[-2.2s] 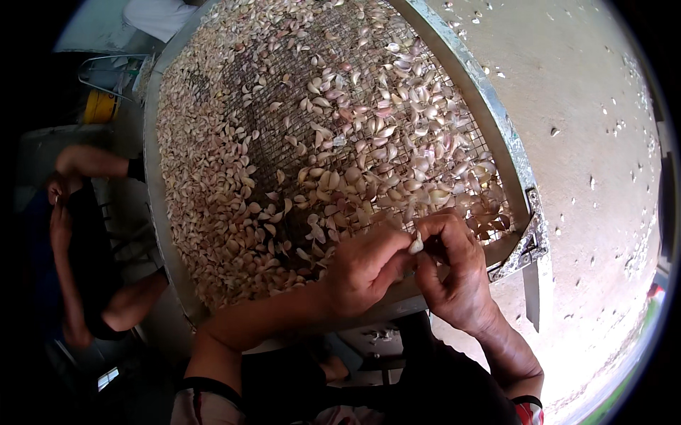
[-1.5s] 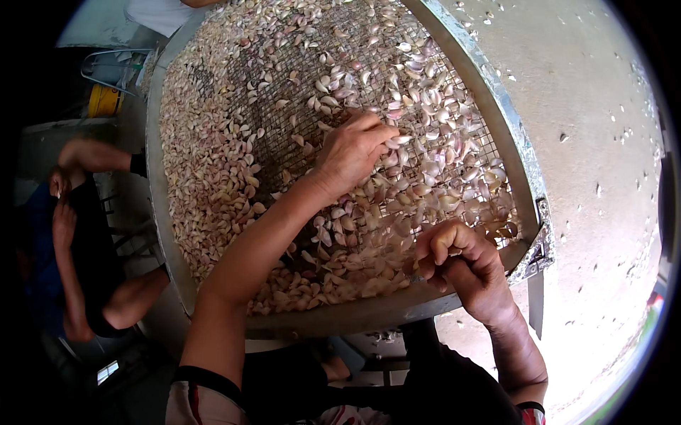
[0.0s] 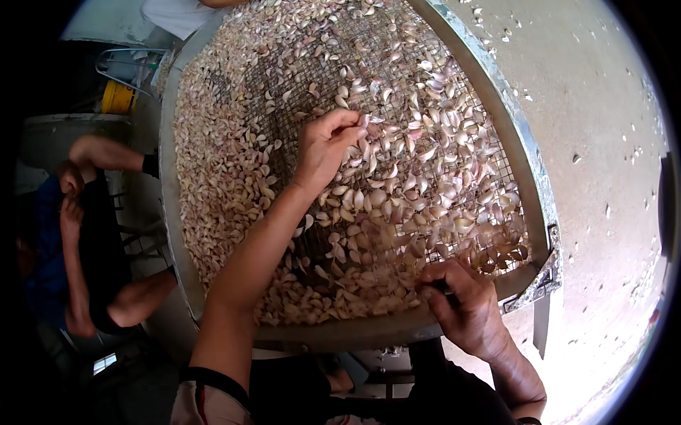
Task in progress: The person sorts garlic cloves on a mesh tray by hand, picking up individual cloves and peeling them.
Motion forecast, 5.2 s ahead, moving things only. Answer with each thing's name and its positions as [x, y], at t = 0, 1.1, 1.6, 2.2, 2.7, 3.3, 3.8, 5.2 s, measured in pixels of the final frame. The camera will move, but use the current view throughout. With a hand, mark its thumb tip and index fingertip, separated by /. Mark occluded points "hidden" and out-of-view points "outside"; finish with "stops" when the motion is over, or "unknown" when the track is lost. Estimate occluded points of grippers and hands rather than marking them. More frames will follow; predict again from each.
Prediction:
pinkish garlic clove: [364, 121] [464, 258] [468, 255] [413, 265] hidden hidden hidden hidden
white garlic clove: hidden hidden hidden hidden hidden [350, 164] [405, 253] hidden
left hand: [359, 132]/[361, 127] [448, 267]/[449, 260] [456, 251]/[454, 259] [405, 273]/[404, 282] [348, 149]/[350, 132] [357, 172]/[352, 161] [397, 260]/[414, 233] [307, 174]/[315, 176]
right hand: [429, 292]/[431, 276] [465, 269]/[460, 254] [471, 266]/[467, 253] [420, 289]/[432, 253] [595, 233]/[591, 227] [581, 248]/[581, 216] [412, 270]/[410, 242] [475, 269]/[462, 256]

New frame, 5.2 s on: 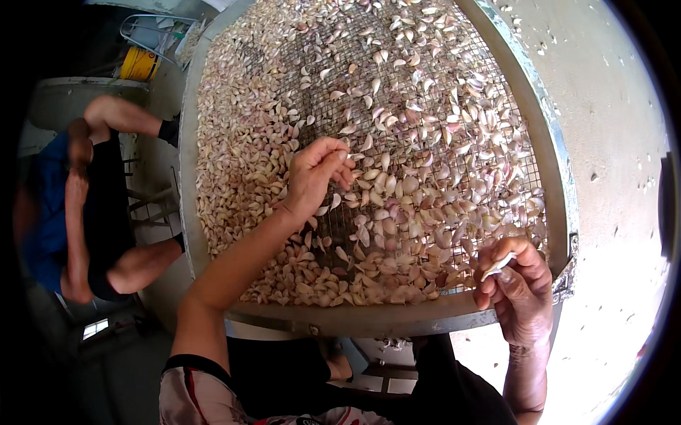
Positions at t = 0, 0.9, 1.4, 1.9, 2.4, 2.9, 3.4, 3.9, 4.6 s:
slender garlic clove: hidden hidden hidden hidden hidden hidden [464, 118] [501, 227] [465, 238]
left hand: [344, 152]/[350, 155] [461, 248]/[461, 233] [477, 97]/[457, 54] [411, 123]/[412, 101] [410, 52]/[412, 32] [489, 121]/[503, 111] [462, 117]/[467, 111] [482, 223]/[487, 216] [456, 247]/[459, 246]
right hand: [506, 265]/[495, 251] [457, 264]/[467, 234] [614, 226]/[612, 227] [611, 248]/[616, 234] [475, 283]/[478, 272] [466, 286]/[472, 273] [475, 277]/[482, 258] [490, 242]/[501, 219] [472, 262]/[462, 250]

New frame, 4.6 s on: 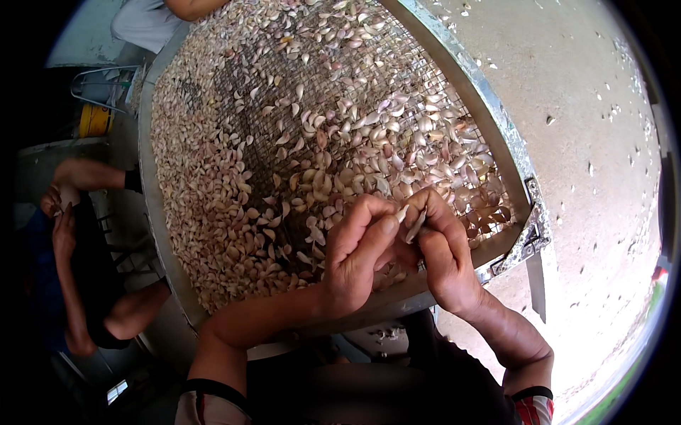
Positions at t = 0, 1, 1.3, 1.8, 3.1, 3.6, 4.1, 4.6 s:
plump garlic clove: hidden [408, 146] [424, 206] hidden hidden hidden hidden hidden
pale garlic clove: hidden hidden hidden hidden [424, 234] [336, 187] hidden hidden
left hand: [394, 224]/[397, 223] [396, 150]/[401, 152] [403, 211]/[407, 212] [390, 213]/[386, 223] [410, 253]/[422, 234] [333, 189]/[343, 185] [420, 139]/[428, 118] [389, 216]/[402, 163]
right hand: [421, 235]/[406, 226] [430, 205]/[429, 190] [417, 222]/[418, 212] [423, 233]/[415, 233] [420, 253]/[409, 236] [401, 253]/[393, 235] [435, 227]/[436, 234] [550, 168]/[548, 179]

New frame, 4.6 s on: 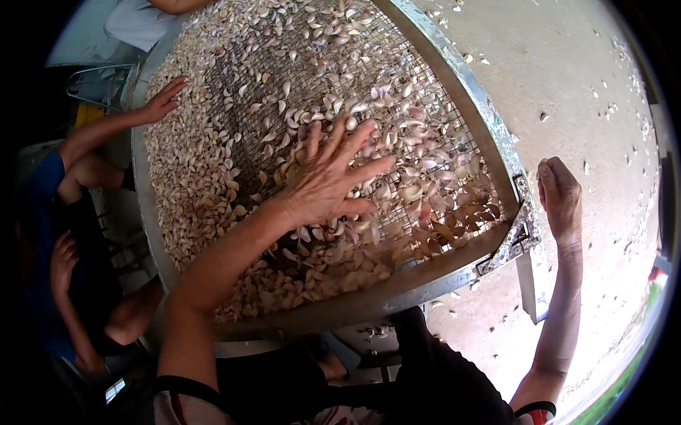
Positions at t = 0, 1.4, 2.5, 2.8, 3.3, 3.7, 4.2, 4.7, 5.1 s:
pointed white garlic clove: hidden hidden hidden hidden [348, 165] [384, 222] [389, 225] hidden hidden
left hand: [375, 213]/[388, 160] [399, 186]/[391, 179] [305, 121]/[304, 119] [334, 137]/[339, 128] [344, 176]/[344, 163] [370, 232]/[378, 215] [370, 241]/[384, 234] [357, 234]/[369, 227] [324, 144]/[332, 128]
right hand: [542, 165]/[539, 176] [433, 288]/[433, 276] [393, 281]/[395, 267] [394, 281]/[395, 268] [395, 264]/[391, 237] [383, 238]/[384, 221] [395, 247]/[387, 226] [377, 245]/[376, 226] [387, 241]/[369, 225]

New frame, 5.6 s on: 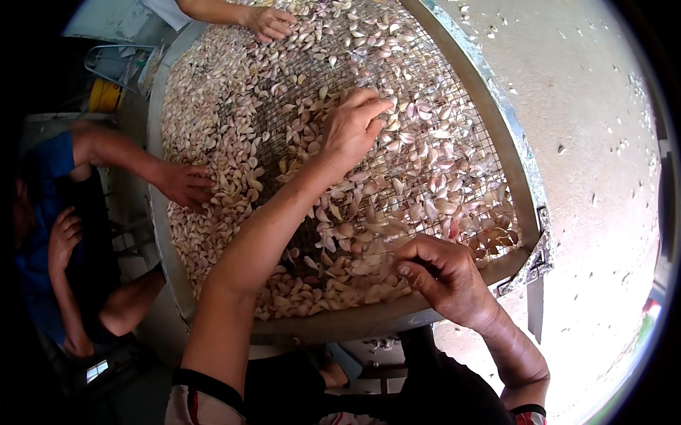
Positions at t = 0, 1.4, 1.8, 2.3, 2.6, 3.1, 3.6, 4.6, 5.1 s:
small garlic clove: hidden hidden hidden hidden [435, 157] [428, 236] [427, 243] hidden hidden
left hand: [379, 118]/[384, 111] [394, 148]/[404, 124] [413, 148]/[424, 140] [426, 159]/[431, 149] [433, 152]/[439, 151] [420, 239]/[418, 232] [417, 254]/[426, 236] [427, 162]/[412, 116] [337, 132]/[313, 100]
right hand: [403, 270]/[402, 266] [400, 272]/[397, 268] [399, 271]/[397, 267] [399, 269]/[399, 266] [417, 254]/[415, 242] [424, 248]/[429, 238] [435, 239]/[425, 234] [397, 294]/[391, 288] [403, 297]/[397, 292]

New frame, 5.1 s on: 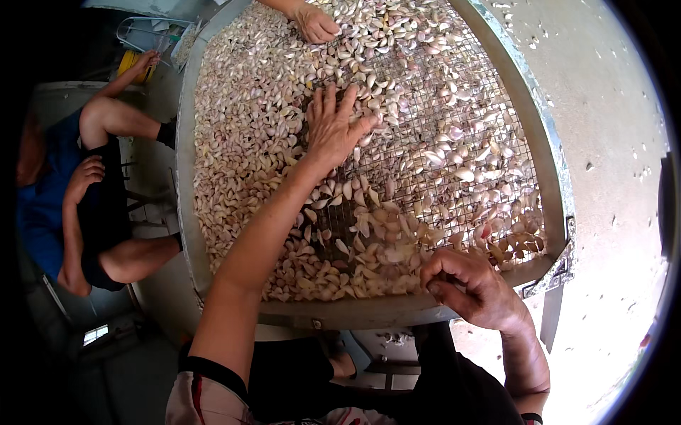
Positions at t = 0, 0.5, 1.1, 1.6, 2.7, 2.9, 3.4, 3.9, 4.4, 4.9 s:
round white garlic clove: hidden hidden hidden hidden hidden hidden hidden hidden [411, 161] [463, 231]
left hand: [384, 120]/[362, 85] [441, 273]/[457, 223] [434, 144]/[442, 133] [364, 145]/[347, 111] [398, 123]/[405, 111] [409, 124]/[417, 117] [367, 107]/[371, 97] [401, 158]/[408, 152] [405, 167]/[412, 154] [447, 232]/[473, 217]
right hand: [436, 290]/[433, 283] [439, 286]/[436, 280] [436, 288]/[430, 281] [435, 291]/[430, 282] [437, 283]/[434, 277] [436, 283]/[434, 276] [436, 282]/[433, 273] [452, 255]/[446, 252] [458, 243]/[454, 234] [464, 238]/[468, 228]

